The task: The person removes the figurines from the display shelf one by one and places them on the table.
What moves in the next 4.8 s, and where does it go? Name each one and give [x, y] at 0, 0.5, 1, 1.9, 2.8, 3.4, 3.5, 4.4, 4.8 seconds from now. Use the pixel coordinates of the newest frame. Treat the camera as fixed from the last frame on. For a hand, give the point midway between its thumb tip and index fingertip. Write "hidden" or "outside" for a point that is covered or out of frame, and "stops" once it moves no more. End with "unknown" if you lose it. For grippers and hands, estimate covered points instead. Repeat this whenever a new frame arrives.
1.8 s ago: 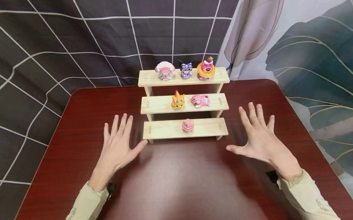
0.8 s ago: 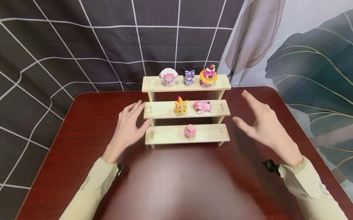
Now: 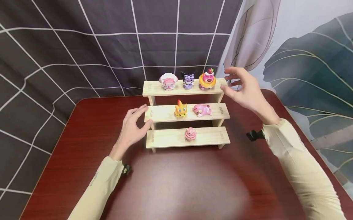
pink bear figurine with orange ring and strawberry hat: [207, 80] [207, 80] [207, 80] [208, 80] [210, 81] [209, 89] [209, 92] [200, 113] [192, 124]
right hand: [227, 79] [221, 77] [216, 78] [210, 80] [212, 82] [212, 90] [212, 93] [202, 115] [193, 127]

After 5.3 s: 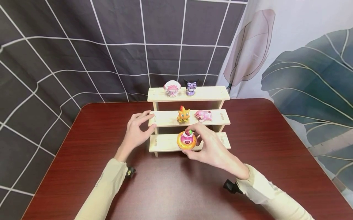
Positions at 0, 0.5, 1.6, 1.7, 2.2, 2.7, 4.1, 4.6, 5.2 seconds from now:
pink bear figurine with orange ring and strawberry hat: [187, 140] [178, 152] [163, 169] [162, 170] [159, 170] [159, 171] stops
right hand: [187, 142] [178, 156] [163, 172] [162, 172] [159, 173] [159, 175] [162, 175] [172, 170] [191, 150]

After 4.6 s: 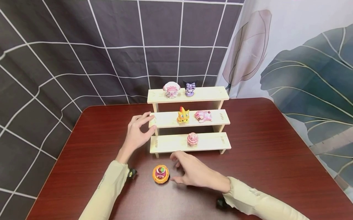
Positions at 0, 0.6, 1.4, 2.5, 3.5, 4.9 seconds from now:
right hand: [173, 171] [191, 150] [207, 104] [202, 88] [195, 87] [193, 88]

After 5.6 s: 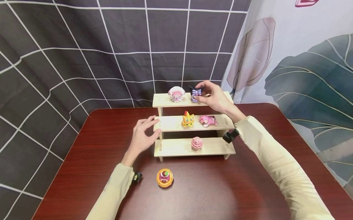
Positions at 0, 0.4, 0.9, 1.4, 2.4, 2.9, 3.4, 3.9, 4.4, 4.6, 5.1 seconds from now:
black and purple Kuromi figurine: [196, 94] [197, 96] [199, 100] [202, 103] [205, 112] [205, 118] [204, 124] [205, 129] [205, 136] [204, 138] [200, 146]
right hand: [199, 93] [200, 95] [202, 99] [205, 103] [207, 113] [207, 118] [207, 124] [206, 130] [207, 137] [207, 140] [202, 147]

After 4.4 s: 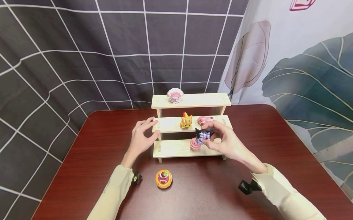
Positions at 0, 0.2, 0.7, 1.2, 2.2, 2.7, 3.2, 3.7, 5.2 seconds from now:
black and purple Kuromi figurine: [204, 136] [203, 139] [199, 146] [195, 154] [190, 166] [186, 171] [184, 174] [183, 176] [181, 179]
right hand: [206, 137] [205, 140] [201, 147] [196, 155] [191, 168] [189, 173] [186, 176] [185, 177] [183, 180]

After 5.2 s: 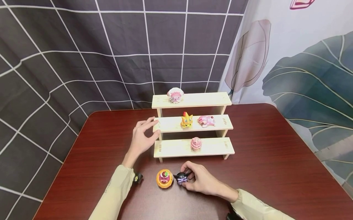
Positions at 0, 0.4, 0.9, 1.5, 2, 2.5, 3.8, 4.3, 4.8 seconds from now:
right hand: [184, 180] [184, 180] [186, 178] [193, 170] [199, 160] [201, 141] [198, 106] [194, 99] [190, 95]

